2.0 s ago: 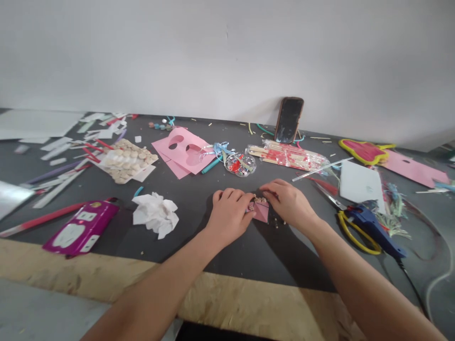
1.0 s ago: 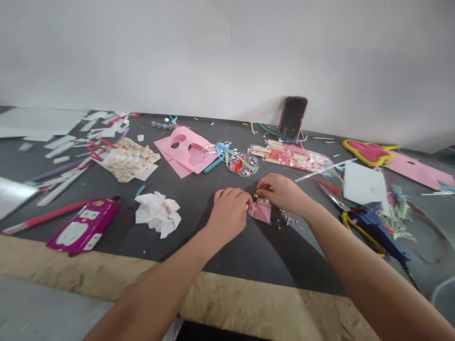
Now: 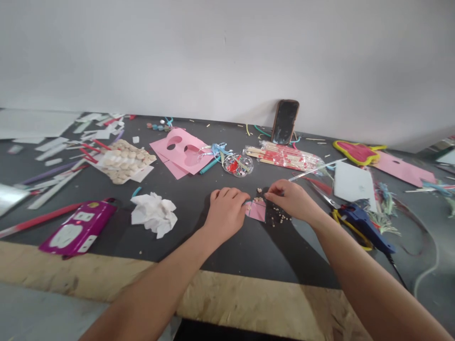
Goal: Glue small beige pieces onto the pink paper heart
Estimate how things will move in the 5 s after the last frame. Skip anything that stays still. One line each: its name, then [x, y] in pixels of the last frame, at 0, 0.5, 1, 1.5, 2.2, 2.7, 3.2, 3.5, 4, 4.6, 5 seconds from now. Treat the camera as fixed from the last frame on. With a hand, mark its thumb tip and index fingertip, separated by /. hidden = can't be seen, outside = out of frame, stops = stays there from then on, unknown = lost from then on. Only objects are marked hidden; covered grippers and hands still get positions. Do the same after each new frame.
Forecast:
small beige piece: [259, 189] [259, 189] [259, 189] [259, 189] [259, 189] [259, 189] [263, 190] [265, 190] [267, 190] [270, 191] [274, 193]
left hand: [246, 204]/[249, 200] [257, 218]/[258, 212] [257, 219]/[259, 216] [250, 207]/[256, 208] [235, 196]/[242, 195] [247, 202]/[252, 193] [250, 181]/[256, 184] [257, 188]/[263, 190] [262, 193]/[268, 194] stops
right hand: [268, 193]/[270, 197] [269, 193]/[266, 200] [281, 189]/[274, 188] [296, 222]/[273, 219] [280, 226]/[278, 226] [292, 210]/[283, 204] [268, 189]/[257, 189] [272, 186]/[264, 190] [269, 191]/[264, 192] [276, 191]/[270, 194] [289, 184]/[285, 186]

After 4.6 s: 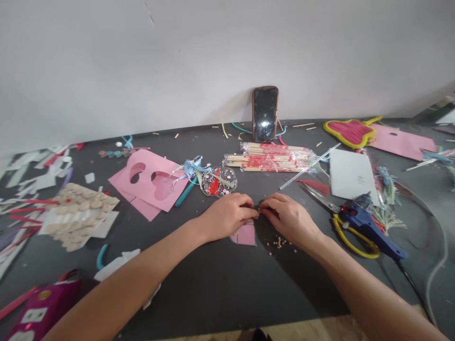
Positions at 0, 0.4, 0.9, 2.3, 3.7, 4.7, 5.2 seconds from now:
small beige piece: [259, 210] [264, 214] [271, 210] [252, 218] hidden hidden hidden
left hand: [253, 218]/[260, 218] [252, 216]/[257, 218] [270, 216]/[267, 210] [254, 220]/[253, 218] [237, 256]/[244, 246] [245, 277]/[251, 255] [243, 284]/[253, 267]
right hand: [266, 208]/[261, 212] [280, 200]/[276, 201] [284, 208]/[279, 209] [260, 221]/[256, 223] [258, 221]/[257, 224] [261, 219]/[256, 222] [321, 224]/[309, 219]

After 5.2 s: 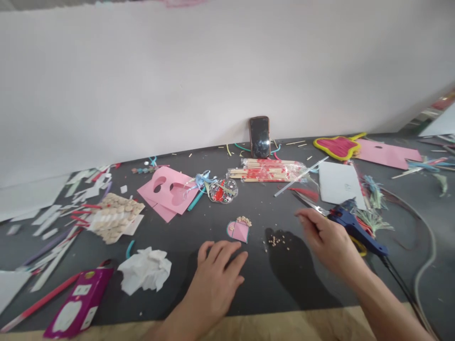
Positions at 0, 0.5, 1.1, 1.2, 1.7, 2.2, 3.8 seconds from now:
left hand: [240, 272]/[249, 258] [260, 250]/[267, 247] [272, 253]/[272, 254] [270, 254]/[269, 254] [248, 260]/[249, 260] [234, 269]/[236, 272] [277, 239]/[283, 240]
right hand: [301, 219]/[294, 216] [334, 270]/[322, 266] [310, 273]/[299, 261] [298, 270]/[288, 260] [268, 270]/[264, 269] [288, 237]/[284, 241] [283, 235]/[285, 250]

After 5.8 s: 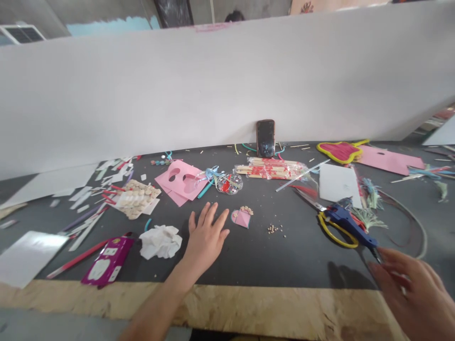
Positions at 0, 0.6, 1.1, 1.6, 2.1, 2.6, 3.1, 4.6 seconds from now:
crumpled white tissue: [161, 242] [161, 242] [161, 242] [161, 242] [171, 241] [247, 250] [269, 245] [164, 228]
short blue pipe cleaner: [147, 224] [147, 224] [147, 224] [147, 224] [150, 231] [260, 236] hidden [261, 235]
left hand: [221, 224]/[228, 210] [212, 215]/[230, 207] [228, 232]/[230, 222] [276, 281]/[288, 252] [166, 247]/[174, 239] [242, 251]/[251, 251] [273, 273]/[268, 246] [161, 233]/[166, 221]

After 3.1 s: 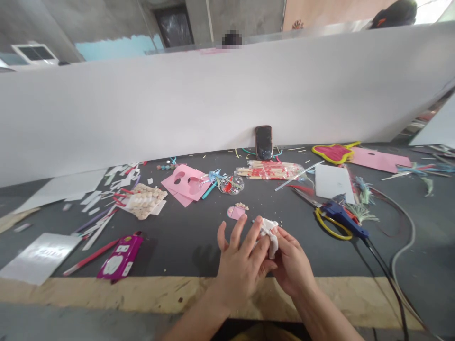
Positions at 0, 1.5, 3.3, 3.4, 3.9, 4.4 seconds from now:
crumpled white tissue: [269, 234] [172, 226] [175, 232] stops
short blue pipe cleaner: hidden [262, 232] [233, 226] [205, 213] [188, 211] [188, 211]
blue hot glue gun: [342, 217] [337, 214] hidden [370, 240] [349, 239] [345, 238]
left hand: [273, 260]/[269, 237] [170, 231]/[174, 220] [224, 227]/[227, 231] [200, 220]/[202, 222] [232, 225]/[233, 221] [284, 231]/[285, 231]
right hand: [269, 226]/[266, 232] [335, 225]/[335, 215] unknown

